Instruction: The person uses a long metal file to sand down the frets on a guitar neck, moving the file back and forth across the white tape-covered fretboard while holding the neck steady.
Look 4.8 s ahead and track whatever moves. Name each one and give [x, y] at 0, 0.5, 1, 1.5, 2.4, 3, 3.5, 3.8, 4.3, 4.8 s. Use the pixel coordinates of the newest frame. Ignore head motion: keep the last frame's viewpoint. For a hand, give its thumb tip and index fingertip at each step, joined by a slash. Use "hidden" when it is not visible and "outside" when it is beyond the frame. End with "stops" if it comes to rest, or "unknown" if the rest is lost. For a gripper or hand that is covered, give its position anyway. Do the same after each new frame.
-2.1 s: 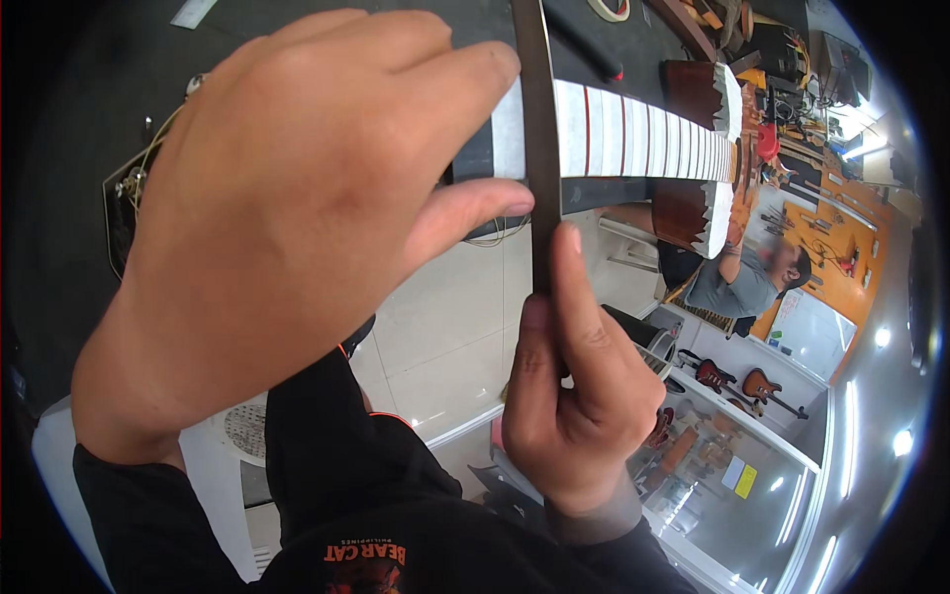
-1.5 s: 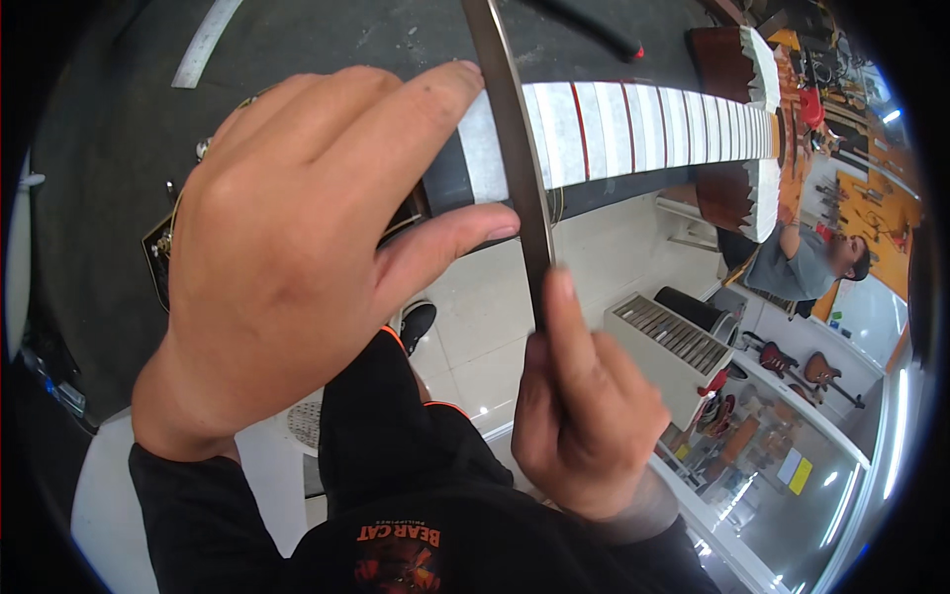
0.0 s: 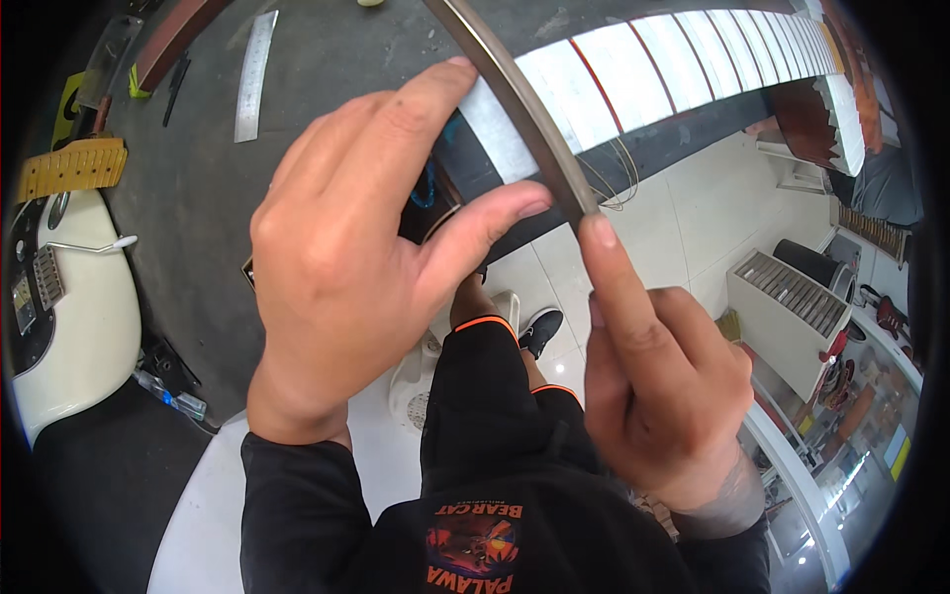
long metal file: [515, 97] [552, 144] [606, 249] [684, 184] [622, 256] [609, 265] [578, 161] [606, 209] [618, 249] [652, 127]
left hand: [508, 197]/[452, 80] [512, 200]/[456, 80] [505, 204]/[458, 82] [501, 197]/[459, 90] [539, 189]/[464, 100] [506, 200]/[438, 82] [480, 198]/[416, 80] [506, 211]/[421, 74] [494, 197]/[437, 82] [498, 189]/[452, 75]
right hand: [631, 336]/[603, 252] [634, 357]/[617, 281] [643, 432]/[644, 392] [666, 397]/[681, 349] [653, 431]/[657, 403] [643, 432]/[645, 400] [623, 361]/[615, 295] [622, 404]/[621, 357] [634, 419]/[640, 386] [673, 330]/[673, 253]

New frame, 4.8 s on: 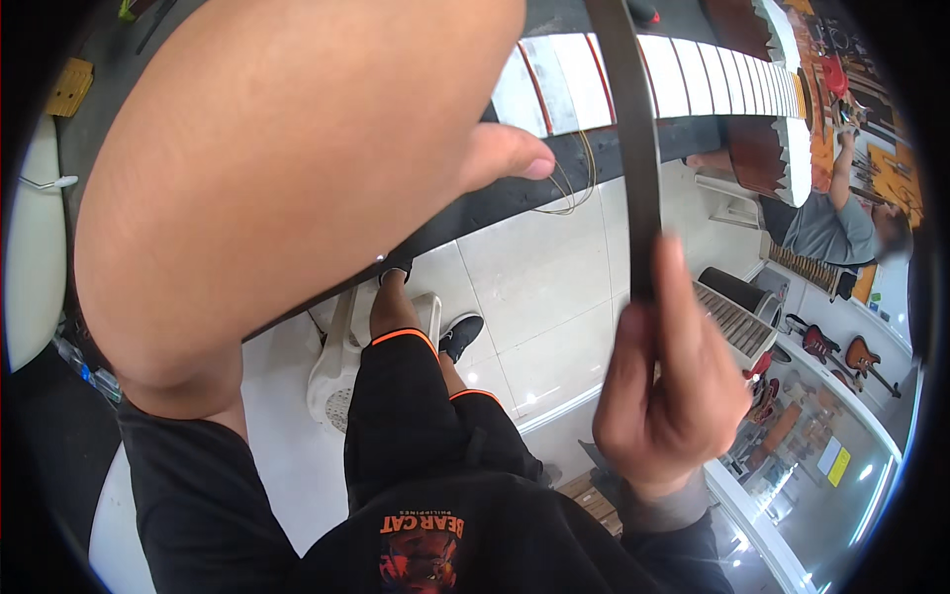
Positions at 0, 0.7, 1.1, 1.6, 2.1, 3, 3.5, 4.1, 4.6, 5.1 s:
long metal file: [635, 126] [589, 253] [575, 230] [541, 98] [587, 234] [584, 242] [580, 247] [552, 92] [607, 243] [587, 236]
left hand: [484, 158]/[466, 45] [480, 170]/[469, 66] [472, 169]/[460, 63] [466, 174]/[454, 71] [481, 173]/[474, 73] [464, 175]/[453, 77] [462, 172]/[449, 77] [448, 175]/[436, 80] [470, 169]/[459, 76] [477, 174]/[467, 82]
right hand: [632, 312]/[646, 232] [594, 424]/[602, 395] [587, 413]/[594, 378] [575, 216]/[561, 113] [586, 407]/[601, 371] [587, 422]/[600, 395] [582, 417]/[591, 389] [590, 214]/[570, 117] [594, 418]/[604, 387] [592, 418]/[599, 388]

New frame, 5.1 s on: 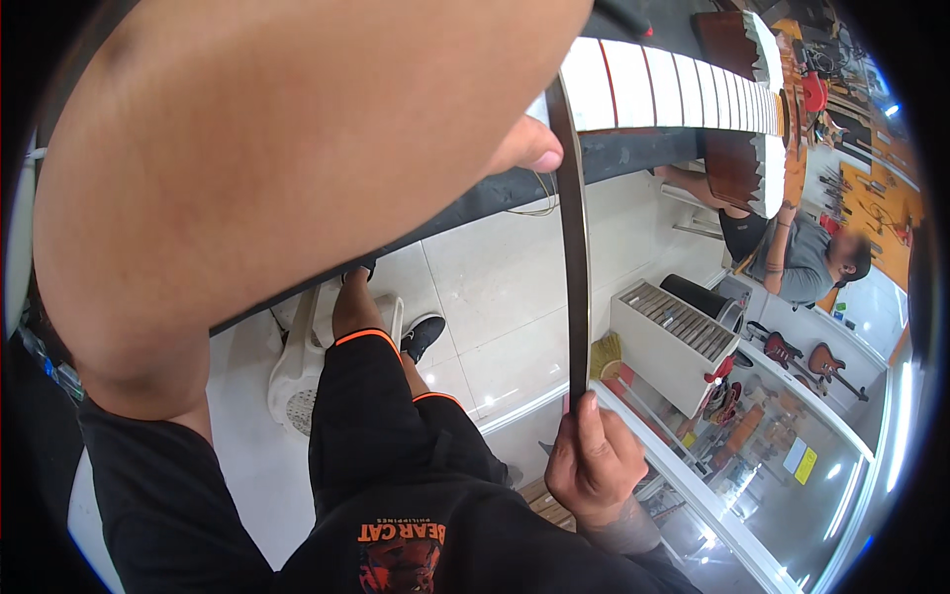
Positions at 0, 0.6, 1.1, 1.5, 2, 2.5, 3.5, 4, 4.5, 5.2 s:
long metal file: [576, 238] [684, 144] [582, 249] [596, 262] [584, 240] [546, 241] [590, 202] [597, 231] [647, 81] [595, 245]
left hand: [486, 166]/[486, 75] [484, 154]/[482, 64] [499, 142]/[492, 53] [529, 164]/[510, 76] [511, 146]/[506, 66] [513, 155]/[504, 78] [480, 169]/[492, 111] [478, 170]/[489, 111] [488, 167]/[501, 108] [490, 159]/[499, 100]
right hand: [574, 416]/[587, 384] [642, 305]/[670, 241] [572, 427]/[587, 398] [570, 430]/[591, 400] [571, 428]/[591, 395] [563, 437]/[577, 410] [583, 371]/[595, 331] [584, 392]/[592, 366] [640, 241]/[662, 165] [573, 417]/[585, 393]

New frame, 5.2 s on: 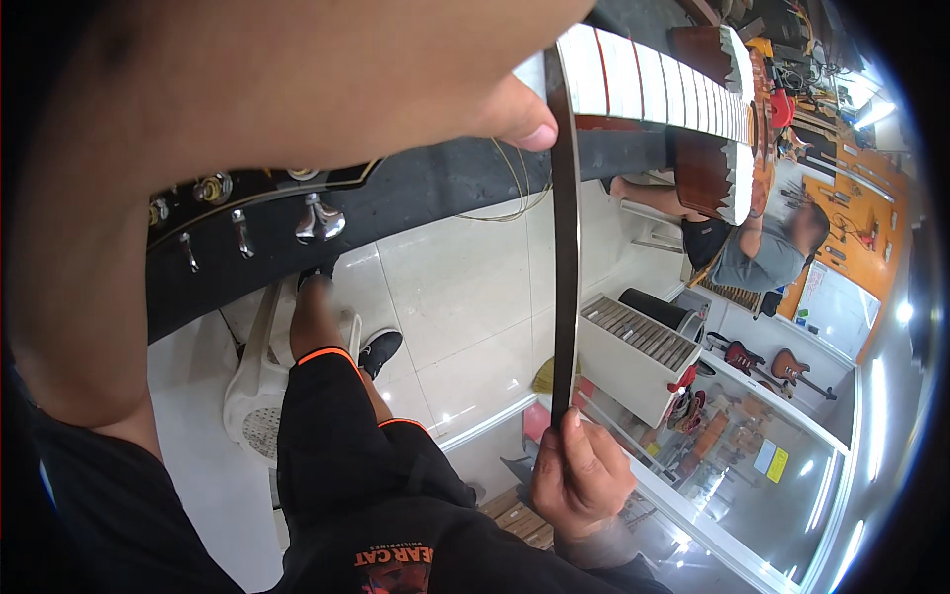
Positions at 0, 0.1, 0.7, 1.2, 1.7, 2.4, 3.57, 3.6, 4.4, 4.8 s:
long metal file: [567, 245] [564, 243] [572, 127] [596, 202] [564, 242] [573, 174] [565, 245] [563, 246] [575, 146] [609, 113]
left hand: [460, 148]/[472, 88] [459, 148]/[471, 88] [457, 168]/[471, 106] [456, 166]/[469, 101] [455, 153]/[464, 88] [458, 172]/[470, 103] [455, 168]/[463, 96] [454, 169]/[462, 96] [456, 195]/[466, 119] [461, 196]/[472, 119]
right hand: [548, 429]/[564, 403] [546, 428]/[561, 402] [567, 284]/[587, 202] [569, 394]/[592, 355] [547, 423]/[561, 397] [557, 349]/[579, 298] [542, 423]/[555, 400] [541, 424]/[554, 402] [567, 316]/[588, 250] [591, 277]/[616, 205]

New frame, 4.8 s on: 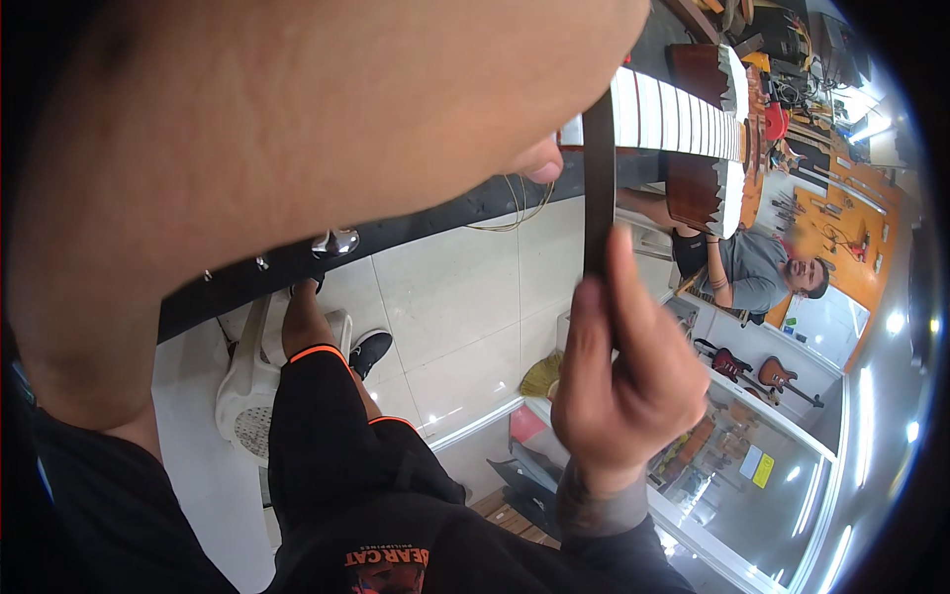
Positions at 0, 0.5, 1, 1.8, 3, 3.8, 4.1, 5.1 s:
long metal file: [598, 141] [548, 253] [553, 207] [520, 232] [494, 208] [524, 223] [506, 262] [515, 76]
left hand: [455, 213]/[467, 138] [467, 203]/[477, 120] [455, 216]/[465, 129] [470, 178]/[481, 69] [562, 193]/[499, 107] [530, 168]/[470, 113] [565, 191]/[520, 132] [511, 178]/[482, 62]
right hand: [575, 293]/[601, 230] [534, 425]/[550, 401] [534, 364]/[556, 323] [524, 415]/[546, 389] [514, 410]/[546, 370] [542, 417]/[564, 389] [529, 442]/[550, 417] [537, 314]/[563, 230]

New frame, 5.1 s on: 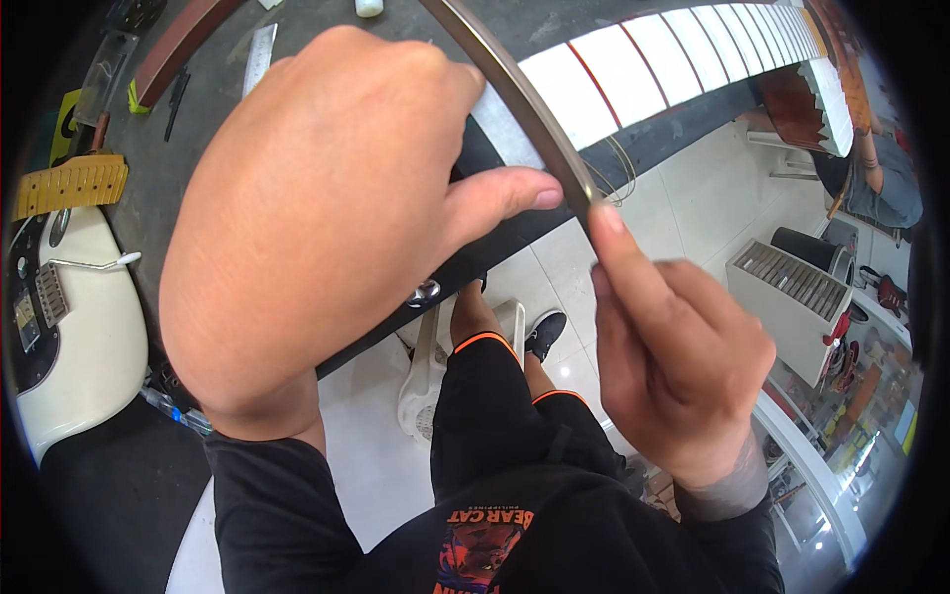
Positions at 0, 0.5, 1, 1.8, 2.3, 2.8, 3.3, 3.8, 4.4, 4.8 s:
long metal file: [512, 89] [589, 217] [608, 249] [575, 178] [599, 218] [657, 207] [618, 255] [610, 247] [579, 146] [650, 151]
left hand: [540, 199]/[465, 103] [526, 194]/[463, 82] [515, 201]/[458, 101] [528, 207]/[468, 92] [549, 208]/[481, 93] [534, 192]/[480, 90] [552, 186]/[492, 136] [559, 189]/[489, 130] [511, 191]/[427, 89] [505, 181]/[435, 79]
right hand: [623, 309]/[607, 233] [653, 411]/[655, 375] [654, 420]/[661, 389] [640, 383]/[640, 325] [649, 403]/[650, 364] [671, 410]/[683, 384] [655, 423]/[661, 405] [659, 425]/[662, 404] [633, 312]/[619, 250] [675, 359]/[681, 324]

